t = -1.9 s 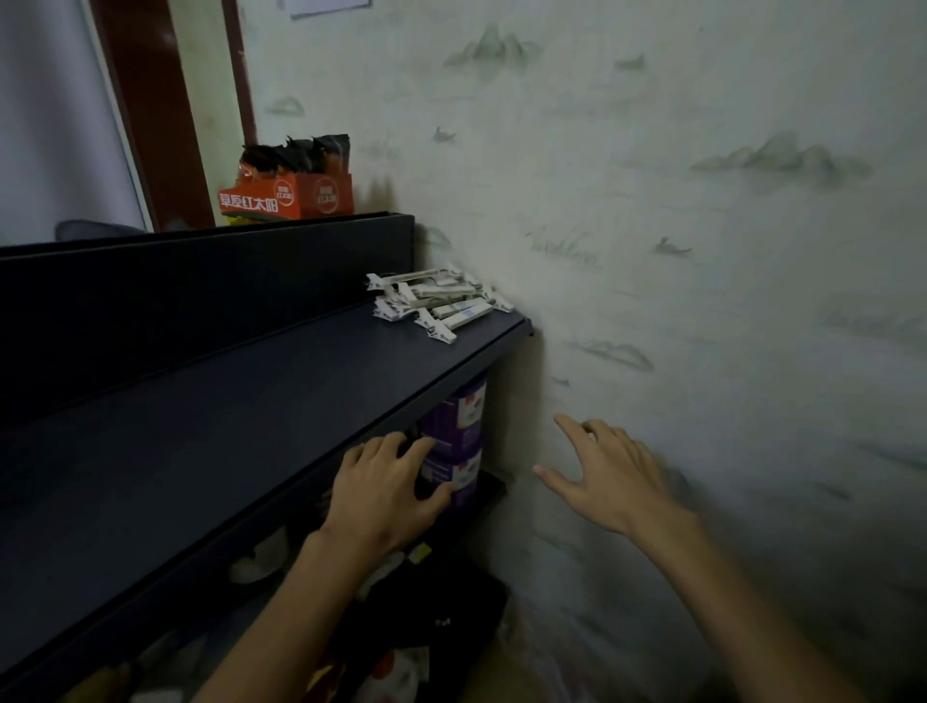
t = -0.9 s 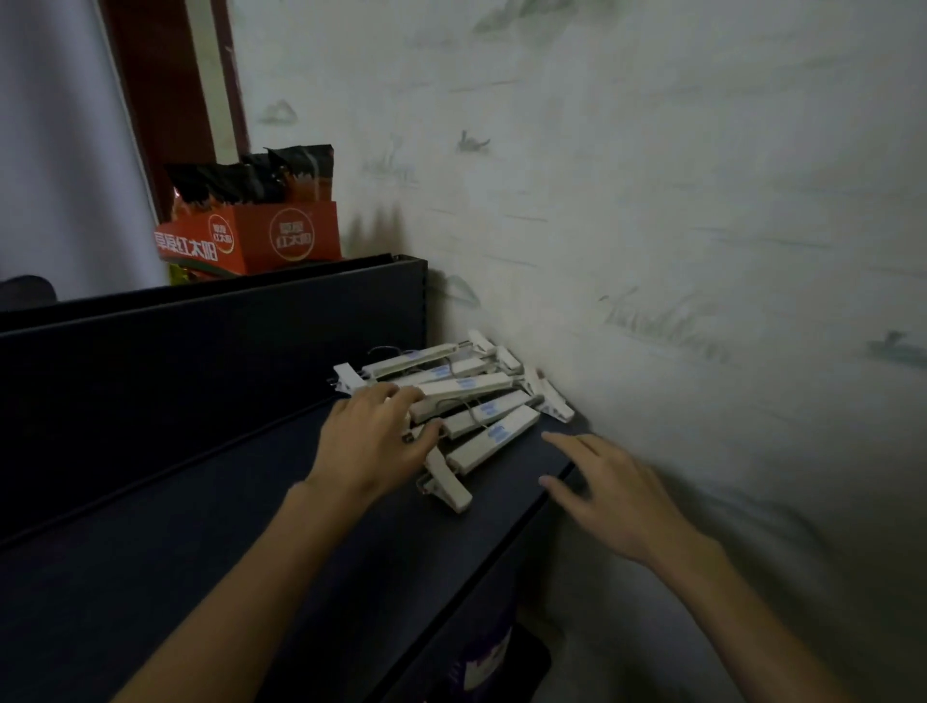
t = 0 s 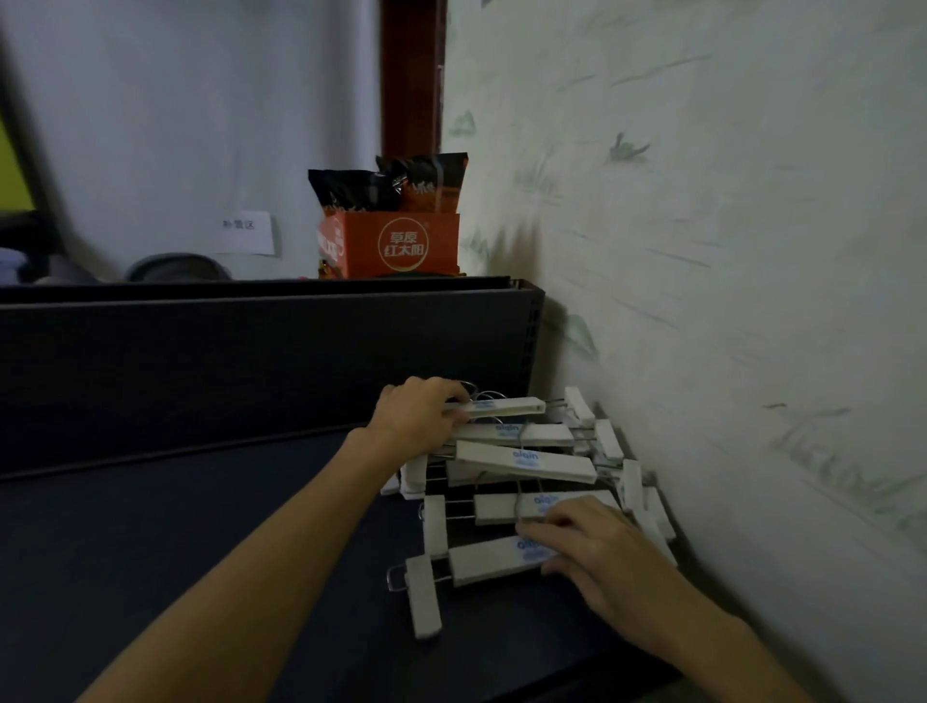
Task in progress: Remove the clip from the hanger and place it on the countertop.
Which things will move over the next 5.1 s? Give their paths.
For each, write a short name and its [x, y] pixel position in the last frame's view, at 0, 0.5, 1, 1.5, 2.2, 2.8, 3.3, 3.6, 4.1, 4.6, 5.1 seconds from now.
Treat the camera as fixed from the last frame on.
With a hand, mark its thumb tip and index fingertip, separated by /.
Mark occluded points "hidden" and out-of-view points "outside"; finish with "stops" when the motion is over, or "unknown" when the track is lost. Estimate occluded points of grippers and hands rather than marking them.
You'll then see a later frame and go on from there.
white clip hanger: [485, 407] [461, 398] [274, 444] outside outside outside outside stops
white clip hanger: [530, 551] [542, 574] [397, 629] outside outside outside outside outside outside outside outside
left hand: [467, 407]/[468, 394] [436, 404]/[444, 380] [234, 471]/[245, 432] outside outside outside outside outside outside outside outside
right hand: [544, 571]/[509, 521] [568, 601]/[523, 549] [423, 656]/[364, 605] outside outside outside outside outside outside outside outside

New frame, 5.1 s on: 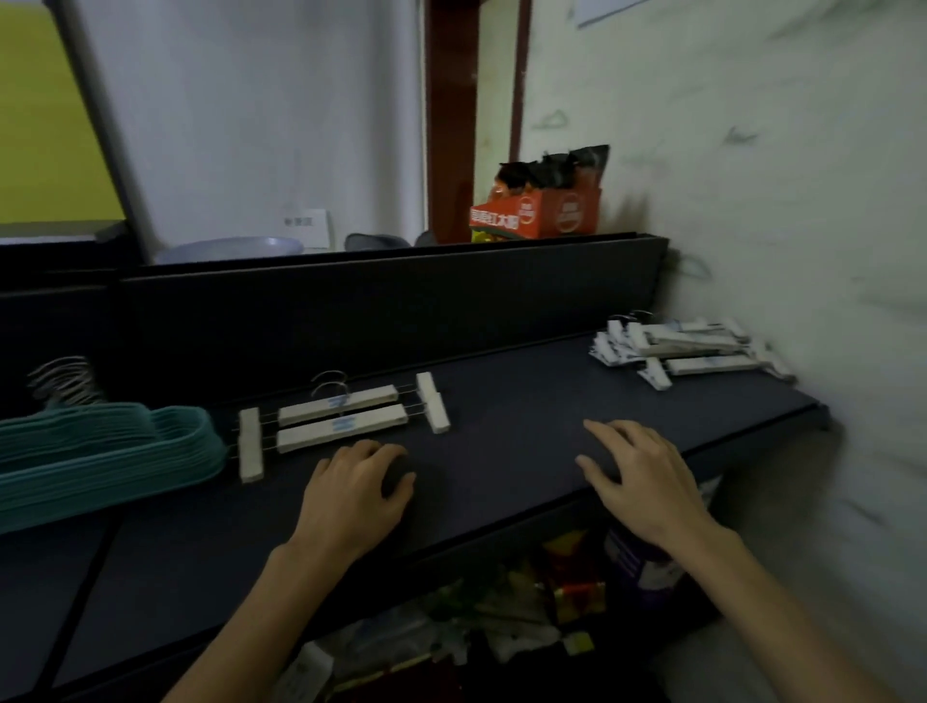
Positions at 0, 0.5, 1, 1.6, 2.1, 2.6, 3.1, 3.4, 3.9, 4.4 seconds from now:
white clip hanger: [692, 338] [692, 338] [692, 338] [682, 345] [673, 326] [652, 319] [623, 380] [525, 418] [368, 441] [332, 460]
white clip hanger: [713, 362] [713, 362] [713, 362] [713, 362] [702, 369] [719, 378] [722, 443] [647, 471] [520, 500] [452, 544]
left hand: [415, 472]/[408, 439] [665, 429]/[647, 407] [689, 369]/[677, 348] [687, 339]/[684, 322] [676, 322]/[673, 302] [659, 323]/[654, 302] [641, 398]/[633, 364] [544, 450]/[533, 415] [363, 476]/[353, 439] [294, 486]/[298, 451]
right hand: [580, 457]/[585, 420] [810, 448]/[809, 420] [786, 406]/[778, 382] [742, 371]/[729, 351] [716, 372]/[699, 353] [739, 384]/[713, 359] [748, 460]/[724, 424] [677, 486]/[652, 450] [560, 516]/[514, 484] [495, 569]/[431, 523]

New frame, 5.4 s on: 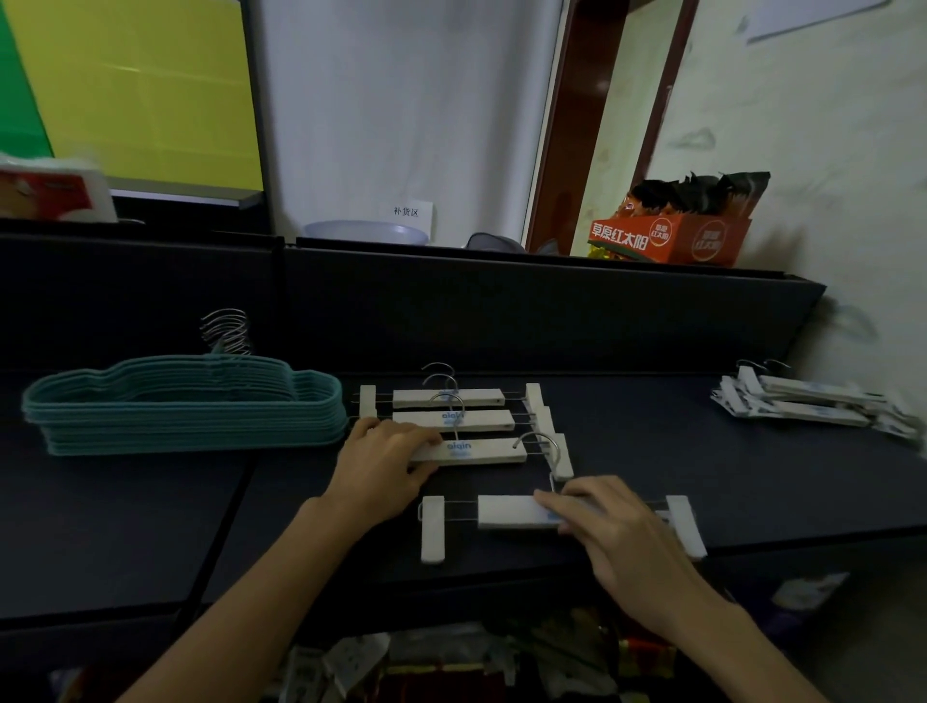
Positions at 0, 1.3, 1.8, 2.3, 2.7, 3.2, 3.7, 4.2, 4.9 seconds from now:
white clip hanger: [553, 512] [469, 484] [459, 488] stops
white clip hanger: [814, 388] [814, 388] [814, 388] [814, 388] [814, 388] [814, 388] [810, 389] [800, 390] [778, 359]
left hand: [440, 456]/[443, 421] [326, 502]/[328, 467] [578, 609]/[561, 566] [838, 636]/[807, 593] [891, 605]/[877, 562] [850, 437]/[835, 417] [814, 381]/[802, 361] [821, 386]/[819, 372] [799, 361]/[793, 340]
right hand: [574, 539]/[539, 491] [474, 524]/[472, 466] [687, 616]/[707, 562] outside outside outside [879, 432]/[873, 404] [852, 425]/[839, 401] [828, 421]/[813, 396]

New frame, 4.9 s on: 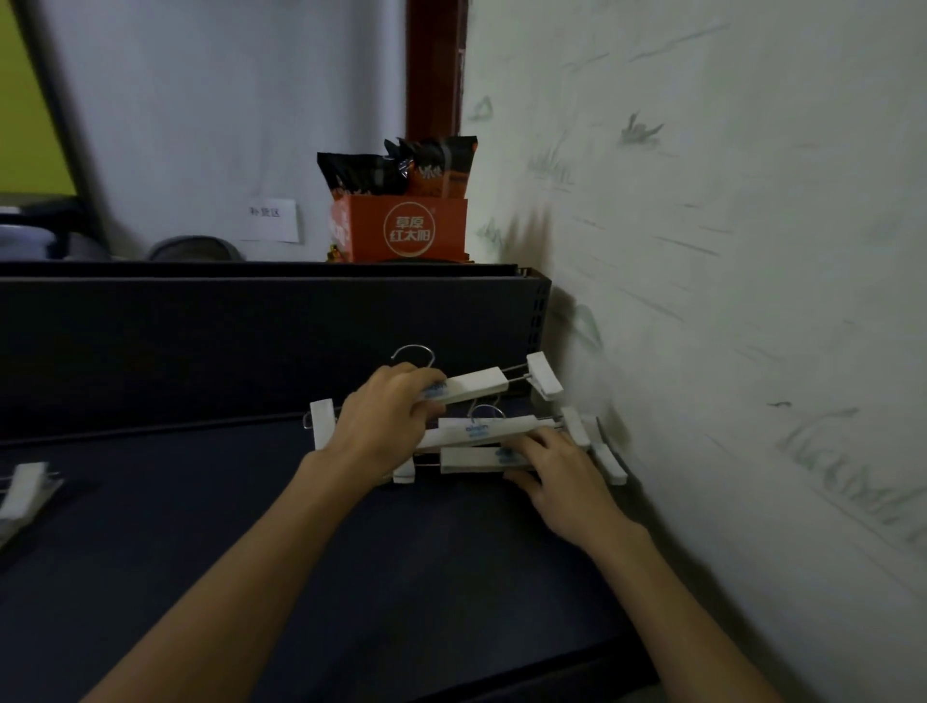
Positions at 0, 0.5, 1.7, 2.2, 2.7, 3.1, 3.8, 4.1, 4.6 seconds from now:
white clip hanger: [437, 390] [381, 406] [339, 479] [368, 491] [264, 499] [206, 473] [216, 461] [217, 461] [208, 463]
white clip hanger: [505, 458] [507, 461] [533, 541] [533, 602] [415, 638] [327, 519] [351, 438] [355, 448] [269, 488]
left hand: [440, 396]/[446, 364] [387, 413]/[386, 376] [346, 488]/[349, 446] [374, 500]/[383, 462] [263, 511]/[285, 473] [195, 490]/[227, 460] [210, 469]/[236, 432] [213, 468]/[237, 438] [79, 472]/[84, 421]
right hand: [507, 472]/[499, 435] [508, 469]/[494, 443] [536, 551]/[517, 525] [532, 611]/[513, 571] [418, 668]/[388, 597] [331, 541]/[300, 492] [354, 453]/[332, 421] [358, 464]/[334, 428] [275, 501]/[251, 466]

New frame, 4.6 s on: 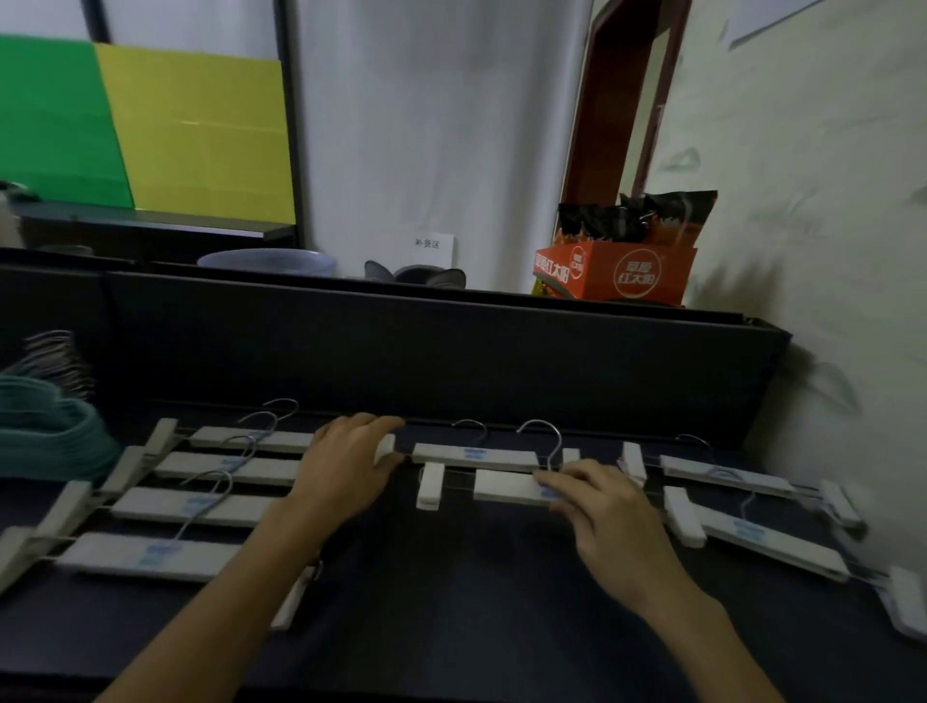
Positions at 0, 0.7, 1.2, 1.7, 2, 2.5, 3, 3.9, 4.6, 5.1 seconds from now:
white clip hanger: [547, 488] [474, 492] stops
white clip hanger: [753, 535] [753, 535] [753, 535] [753, 535] [753, 535] [753, 535] [748, 535] [808, 559] [758, 539] [596, 524]
white clip hanger: [724, 475] [724, 475] [724, 475] [724, 475] [724, 475] [724, 475] [724, 475] [722, 475] [657, 431] [463, 422]
left hand: [402, 445]/[402, 407] [328, 459]/[332, 425] [336, 456]/[342, 419] [380, 497]/[390, 455] [502, 533]/[509, 489] [661, 495]/[663, 462] [657, 449]/[655, 420] [726, 485]/[727, 459] [655, 435]/[659, 414] [458, 429]/[465, 408]
right hand: [557, 501]/[537, 466] [477, 501]/[458, 468] [473, 496]/[451, 464] [466, 517]/[479, 457] [653, 588]/[681, 531] [808, 579]/[810, 531] [751, 544]/[727, 494] [824, 580]/[792, 526] [783, 561]/[754, 515] [610, 548]/[588, 505]

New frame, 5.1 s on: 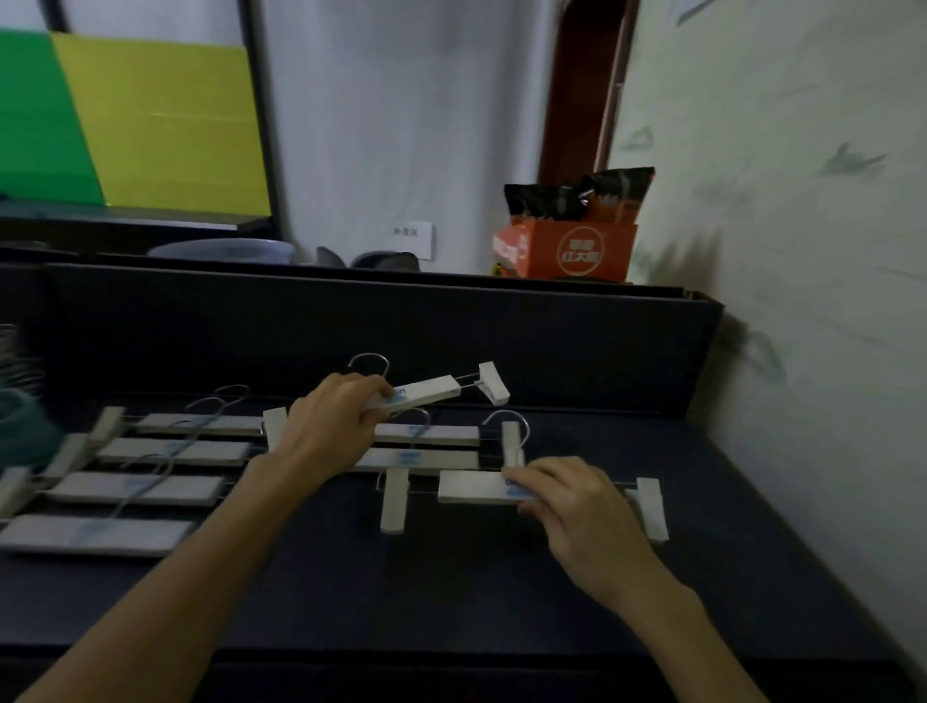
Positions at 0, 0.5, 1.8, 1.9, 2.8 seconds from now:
white clip hanger: [519, 488] [418, 517] [405, 495] stops
white clip hanger: [394, 397] [241, 421] [216, 438] [233, 445] [391, 554]
left hand: [387, 404]/[396, 384] [226, 434]/[240, 407] [196, 451]/[218, 416] [210, 457]/[234, 423] [373, 563]/[400, 529]
right hand: [527, 510]/[506, 470] [416, 542]/[391, 508] [402, 510]/[389, 448] [432, 504]/[424, 440] [544, 519]/[536, 457]

